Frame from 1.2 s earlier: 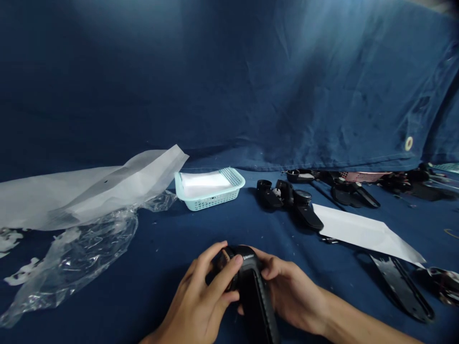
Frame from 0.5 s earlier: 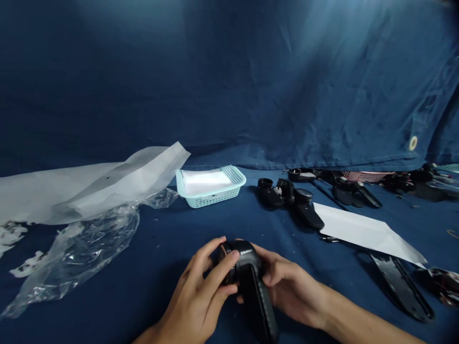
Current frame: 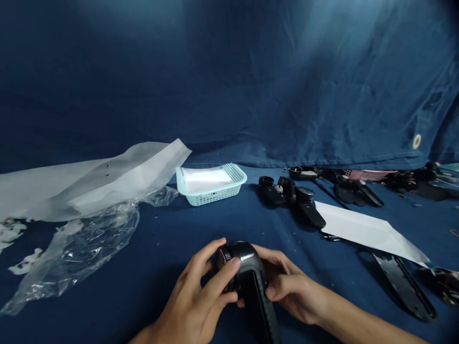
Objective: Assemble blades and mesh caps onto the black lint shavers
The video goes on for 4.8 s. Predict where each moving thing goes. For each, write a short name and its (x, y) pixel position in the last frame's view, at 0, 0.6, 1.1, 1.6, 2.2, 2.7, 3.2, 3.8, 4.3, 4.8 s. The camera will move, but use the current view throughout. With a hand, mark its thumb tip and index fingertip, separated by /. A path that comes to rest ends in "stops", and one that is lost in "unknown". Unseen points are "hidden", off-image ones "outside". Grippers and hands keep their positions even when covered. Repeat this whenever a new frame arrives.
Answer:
black lint shaver with mesh cap: (251, 282) (256, 279) (252, 251) (245, 262) (243, 276) (245, 277) (247, 281) (248, 284) stops
left hand: (218, 285)/(236, 264) (229, 274)/(242, 253) (251, 245)/(236, 212) (259, 285)/(242, 228) (238, 300)/(225, 245) (240, 308)/(226, 249) (243, 314)/(229, 249) (247, 315)/(230, 248) (248, 310)/(235, 249) (246, 328)/(235, 252)
right hand: (270, 303)/(238, 250) (263, 269)/(246, 235) (263, 236)/(250, 228) (269, 263)/(262, 236) (258, 291)/(257, 260) (261, 294)/(256, 254) (268, 293)/(256, 242) (267, 302)/(255, 246) (269, 305)/(258, 245) (273, 307)/(260, 246)

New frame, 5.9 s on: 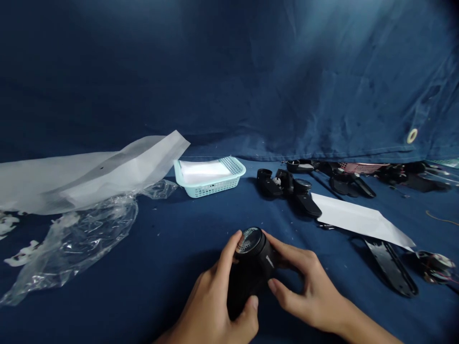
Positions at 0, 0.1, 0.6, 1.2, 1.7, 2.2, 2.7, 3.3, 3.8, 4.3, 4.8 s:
black lint shaver with mesh cap: (250, 269) (249, 269) (249, 267) (260, 267) (257, 266) (258, 266) (258, 267) (259, 271) (258, 270) (254, 262) (256, 264)
left hand: (247, 300)/(236, 236) (248, 301)/(236, 235) (252, 301)/(237, 233) (262, 293)/(232, 234) (270, 312)/(230, 230) (275, 318)/(226, 233) (273, 319)/(225, 233) (269, 323)/(226, 235) (270, 322)/(224, 236) (268, 310)/(226, 233) (276, 305)/(223, 234)
right hand: (271, 285)/(260, 233) (270, 284)/(259, 233) (267, 284)/(258, 232) (271, 246)/(261, 226) (270, 282)/(262, 228) (273, 283)/(262, 230) (271, 283)/(260, 231) (274, 285)/(264, 235) (273, 283)/(263, 234) (266, 280)/(265, 231) (268, 285)/(265, 262)

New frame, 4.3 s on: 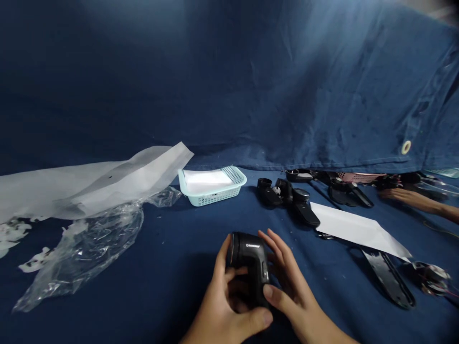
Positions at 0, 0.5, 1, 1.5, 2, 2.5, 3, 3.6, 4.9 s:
black lint shaver with mesh cap: (257, 270) (258, 273) (258, 273) (260, 274) (260, 278) (263, 283) (263, 283) (260, 280) (245, 270)
left hand: (270, 316)/(229, 242) (277, 312)/(227, 242) (279, 313)/(227, 243) (270, 319)/(226, 243) (267, 324)/(226, 244) (269, 326)/(229, 243) (269, 327)/(233, 243) (270, 311)/(230, 242) (250, 291)/(230, 236)
right hand: (268, 288)/(267, 240) (270, 293)/(267, 270) (270, 296)/(267, 277) (273, 288)/(266, 246) (275, 290)/(268, 249) (282, 290)/(269, 246) (280, 283)/(259, 244) (274, 267)/(256, 239) (268, 257)/(257, 241)

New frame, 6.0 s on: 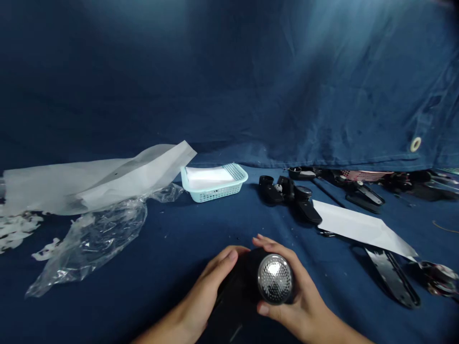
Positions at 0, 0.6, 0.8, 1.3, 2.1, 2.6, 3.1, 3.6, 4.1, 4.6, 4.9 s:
black lint shaver with mesh cap: (251, 291) (241, 259) (242, 261) (242, 265) (249, 284) (248, 284) (250, 275) (246, 266) (250, 290) stops
left hand: (236, 250)/(248, 255) (235, 258)/(235, 243) (235, 265)/(234, 246) (236, 277)/(234, 246) (254, 318)/(259, 278) (247, 311)/(253, 273) (251, 304)/(252, 261) (246, 289)/(247, 250) (235, 262)/(276, 304) (243, 268)/(264, 272) (242, 263)/(265, 271)
right hand: (258, 311)/(263, 251) (261, 280)/(264, 240) (262, 281)/(263, 242) (262, 285)/(264, 245) (259, 307)/(253, 259) (252, 310)/(256, 272) (257, 302)/(260, 273) (251, 301)/(254, 256) (258, 297)/(262, 242) (261, 296)/(264, 243) (261, 293)/(265, 241)

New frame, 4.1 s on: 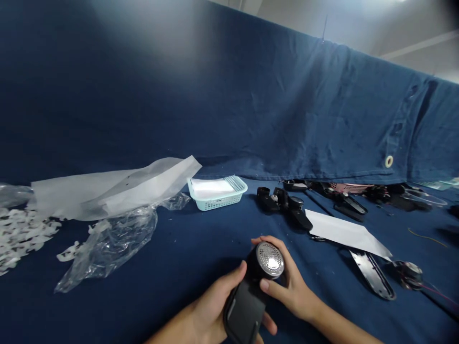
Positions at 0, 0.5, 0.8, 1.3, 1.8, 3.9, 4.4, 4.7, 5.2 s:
black lint shaver with mesh cap: (252, 291) (253, 290) (252, 289) (256, 279) (248, 260) (236, 246) (239, 245) (231, 234) (216, 230)
left hand: (241, 258)/(275, 291) (248, 262)/(265, 268) (247, 258)/(266, 267) (244, 258)/(264, 270) (245, 255)/(242, 240) unknown
right hand: (261, 283)/(263, 240) (263, 283)/(264, 241) (263, 281)/(265, 239) (264, 253)/(265, 230) (264, 252)/(267, 226) unknown

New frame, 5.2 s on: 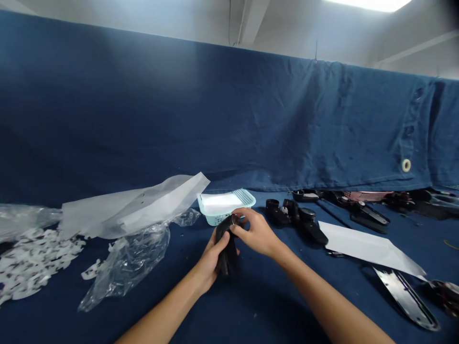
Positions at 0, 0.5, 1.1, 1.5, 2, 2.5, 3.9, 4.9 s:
black lint shaver with mesh cap: (227, 246) (230, 251) (244, 236) (247, 240) (248, 236) (244, 235) (249, 231) (253, 236)
left hand: (226, 229)/(232, 229) (222, 230)/(246, 244) (230, 235)/(246, 245) (237, 241)/(256, 264) (244, 246)/(257, 261) (246, 253)/(250, 252) (180, 255)/(177, 247) (183, 258)/(180, 248)
right hand: (233, 227)/(231, 217) (233, 223)/(235, 223) (248, 217)/(250, 213) (246, 220)/(247, 216) (246, 219)/(247, 214) (245, 220)/(246, 216) (250, 218)/(252, 214) (247, 226)/(248, 222)

